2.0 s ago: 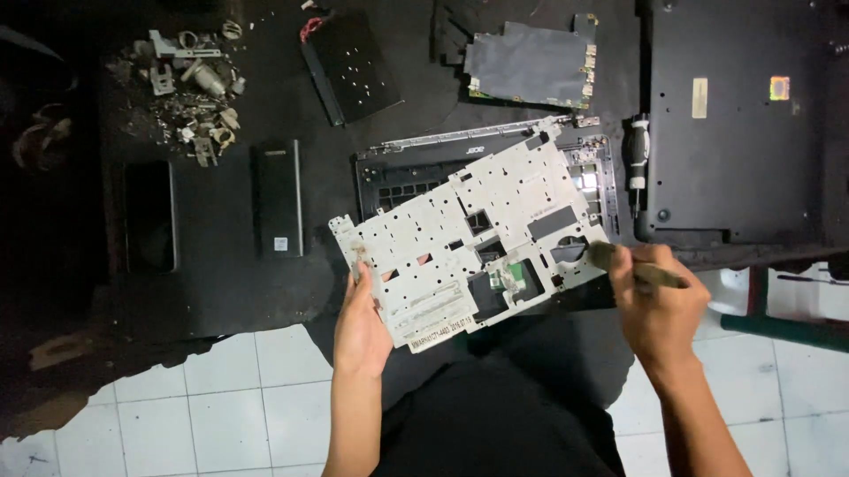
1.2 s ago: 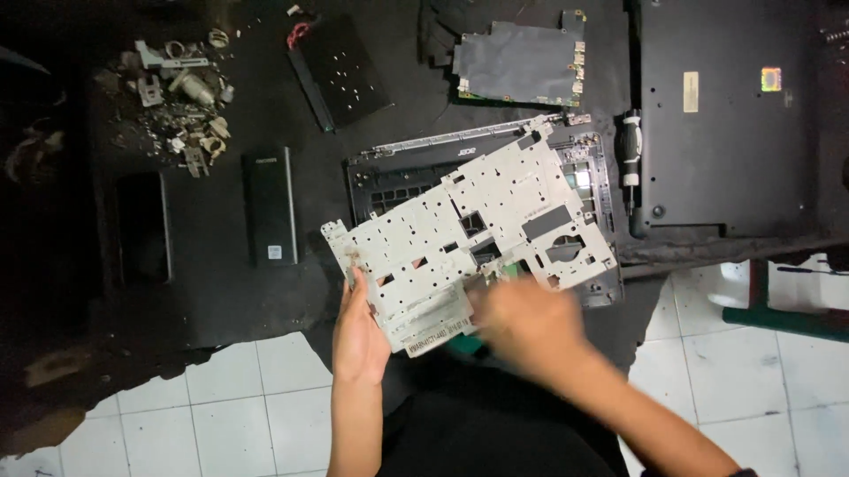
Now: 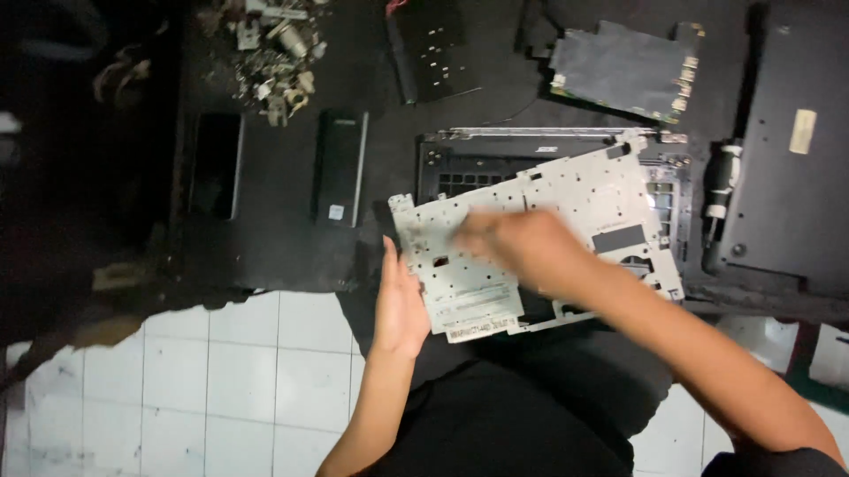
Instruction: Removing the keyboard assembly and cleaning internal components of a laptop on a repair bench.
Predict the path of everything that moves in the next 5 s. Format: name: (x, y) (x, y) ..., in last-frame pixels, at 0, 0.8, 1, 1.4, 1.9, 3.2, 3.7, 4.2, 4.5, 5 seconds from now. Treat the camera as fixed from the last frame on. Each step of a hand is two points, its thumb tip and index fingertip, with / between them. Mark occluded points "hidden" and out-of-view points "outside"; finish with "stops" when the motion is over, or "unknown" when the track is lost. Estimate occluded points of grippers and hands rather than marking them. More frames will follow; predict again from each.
wooden-handled brush: (472, 236) (425, 250) (425, 203) (665, 155) (683, 152) (597, 231) (534, 208) (414, 223) (418, 237) (688, 162)
left hand: (386, 232)/(412, 223) (353, 242)/(406, 224) (372, 232)/(405, 226) (415, 250)/(416, 235) (419, 250)/(413, 239) (397, 233)/(417, 231) (373, 237)/(397, 243) (354, 242)/(400, 228) (358, 246)/(400, 234) (379, 247)/(414, 238)
right hand: (470, 256)/(463, 255) (405, 267)/(415, 269) (408, 220)/(418, 214) (631, 164)/(640, 155) (663, 145)/(678, 156) (563, 233)/(577, 239) (507, 220)/(517, 217) (393, 235)/(412, 232) (411, 236)/(422, 234) (675, 147)/(692, 162)

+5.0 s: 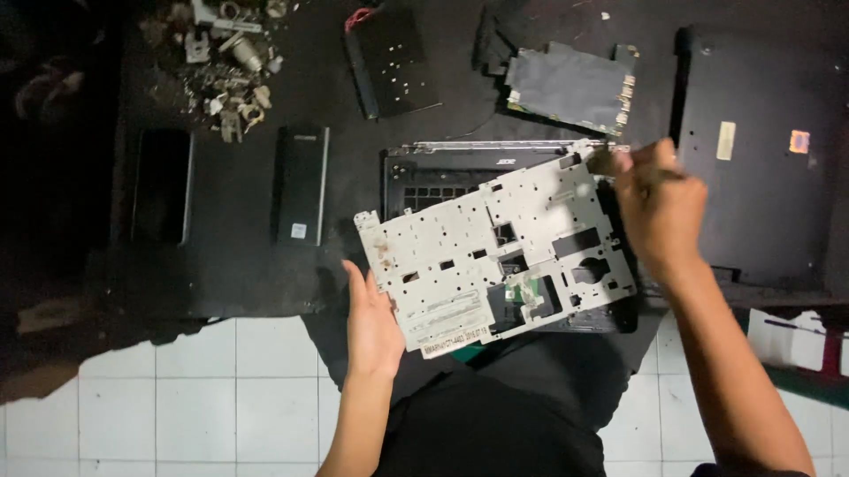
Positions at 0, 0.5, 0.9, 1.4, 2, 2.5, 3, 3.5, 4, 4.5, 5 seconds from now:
wooden-handled brush: (634, 168) (664, 324) (478, 377) (650, 227) (567, 232) (465, 229) (614, 117) (368, 224) (428, 324) (458, 360) (759, 260)
left hand: (348, 263)/(382, 251) (389, 261)/(371, 264) (387, 262)/(367, 268) (383, 270)/(381, 253) (383, 275)/(377, 263) (388, 263)/(384, 246) (385, 269)/(381, 254) (381, 254)/(376, 237) (317, 275)/(381, 242) (333, 266)/(389, 235) (388, 265)/(396, 239)
right hand: (622, 155)/(638, 169) (651, 309)/(660, 319) (463, 368)/(475, 364) (628, 219)/(642, 229) (542, 225)/(561, 228) (453, 239)/(455, 235) (591, 109)/(608, 121) (355, 228)/(374, 226) (423, 316)/(434, 315) (471, 342)/(462, 331) (811, 214)/(798, 237)

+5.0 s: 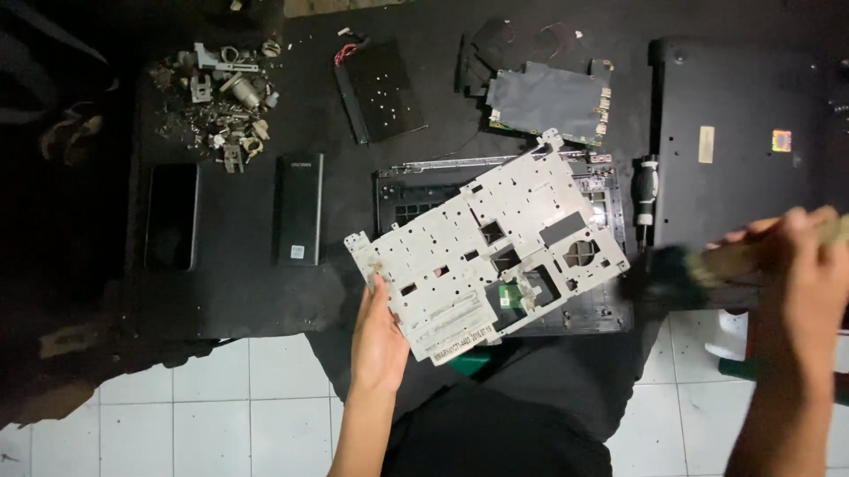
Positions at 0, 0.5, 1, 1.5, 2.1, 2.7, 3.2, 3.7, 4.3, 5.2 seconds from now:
silver metal keyboard backing plate: (486, 249) (478, 235) (505, 208) (513, 239) (511, 244) (523, 305) (521, 314) (526, 318) (522, 314) (514, 301)
wooden-handled brush: (736, 258) (729, 187) (714, 203) stops
left hand: (378, 279)/(388, 255) (342, 260)/(352, 232) (370, 233)/(364, 188) (400, 279)/(356, 234) (405, 273)/(360, 217) (347, 347)/(401, 303) (363, 322)/(390, 304) (356, 334)/(387, 311) (364, 320)/(385, 306) (374, 299)/(380, 296)
right hand: (784, 211)/(776, 235) (709, 173)/(751, 189) (623, 226)/(633, 201) (614, 270)/(643, 249) (607, 273)/(626, 261) (651, 288)/(631, 275) (670, 306)/(631, 280) (677, 302)/(640, 285) (663, 299)/(634, 284) (668, 297)/(629, 278)

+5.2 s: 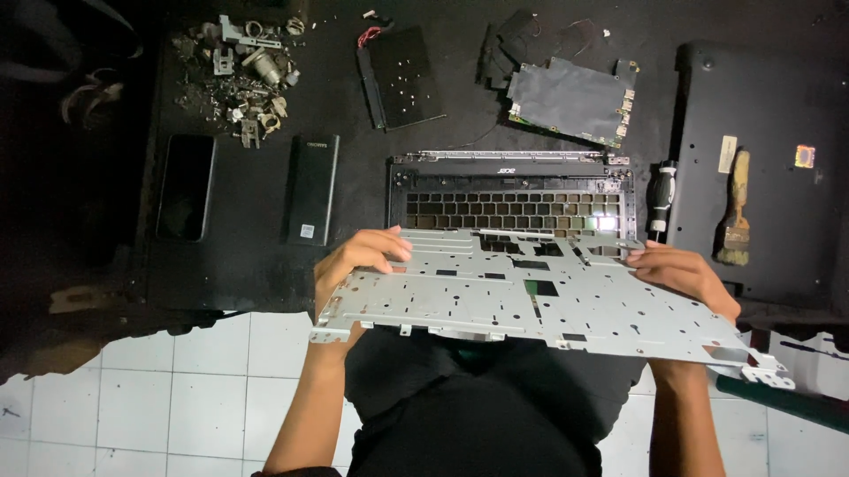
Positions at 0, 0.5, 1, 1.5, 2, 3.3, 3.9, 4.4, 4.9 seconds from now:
silver metal keyboard backing plate: (525, 291) (530, 249) (560, 261) (561, 267) (564, 261) (318, 240) (346, 349) (473, 258) (493, 246)
black laptop palmrest frame: (512, 231) (512, 231) (512, 231) (512, 231) (512, 231) (519, 262) (619, 197) (523, 271) (514, 263)
left hand: (388, 277)/(393, 275) (410, 252)/(382, 220) (423, 282)/(389, 224) (418, 267)/(382, 226) (430, 286)/(398, 225) (249, 321)/(251, 297) (261, 367)/(258, 330) (345, 314)/(379, 294) (364, 284)/(415, 266)
right hand: (681, 300)/(642, 279) (645, 269)/(681, 257) (660, 279)/(681, 266) (677, 296)/(718, 289) (665, 286)/(695, 276) (549, 337)/(527, 314) (728, 242)/(679, 233) (601, 339)/(589, 319) (555, 333)/(528, 326)

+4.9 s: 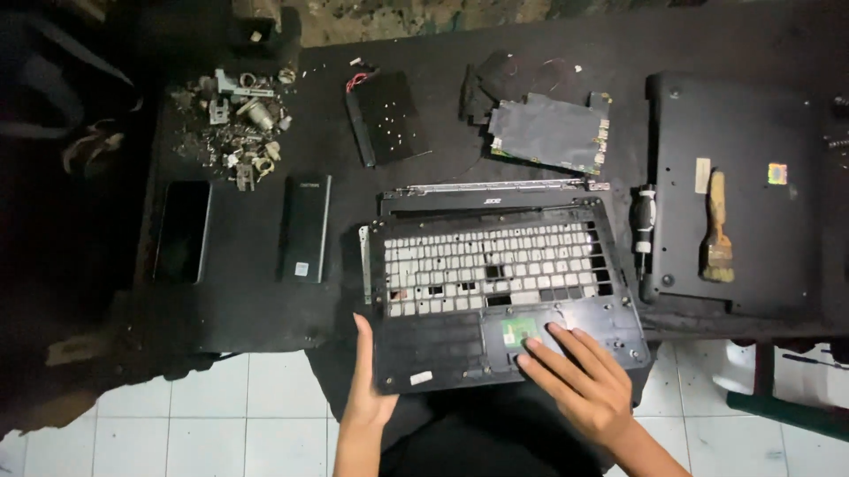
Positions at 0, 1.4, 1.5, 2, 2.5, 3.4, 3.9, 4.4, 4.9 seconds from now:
wooden-handled brush: (718, 229) (381, 295) (327, 341) (319, 344) (392, 231) (555, 361) (523, 380) (470, 366) (388, 410)
left hand: (357, 322)/(408, 299) (516, 320)/(516, 288) (523, 321)/(525, 287) (516, 324)/(516, 281) (516, 322)/(520, 287) (479, 285)/(487, 247) (480, 285)/(489, 248) (462, 274)/(475, 241) (458, 278)/(474, 255)
right hand: (547, 362)/(520, 356) (408, 299)/(426, 297) (369, 336)/(380, 325) (359, 340)/(365, 332) (414, 232)/(432, 231) (556, 347)/(557, 333) (521, 384)/(519, 370) (468, 368)/(477, 356) (434, 415)/(428, 409)

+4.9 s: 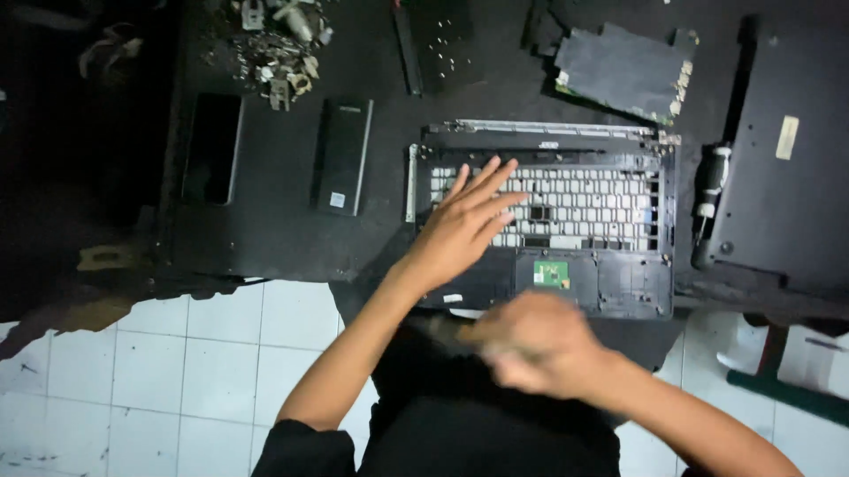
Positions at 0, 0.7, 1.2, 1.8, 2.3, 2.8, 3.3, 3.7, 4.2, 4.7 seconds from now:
wooden-handled brush: (480, 339) (442, 167) (622, 157) (504, 184) (727, 139) (486, 311) (539, 270) (682, 230) (668, 306) (720, 186)
left hand: (512, 220)/(531, 197) (572, 282)/(578, 258) (584, 281)/(595, 252) (584, 282)/(581, 263) (579, 282)/(599, 248) (457, 280)/(468, 174) (448, 287)/(467, 172) (448, 287)/(471, 172) (452, 285)/(476, 171) (450, 289)/(471, 176)
right hand: (489, 354)/(479, 348) (441, 174)/(446, 163) (613, 167)/(620, 160) (510, 184)/(518, 183) (723, 152)/(728, 141) (488, 311)/(496, 307) (550, 264)/(557, 256) (674, 246)/(686, 251) (663, 302)/(674, 307) (699, 191)/(720, 197)

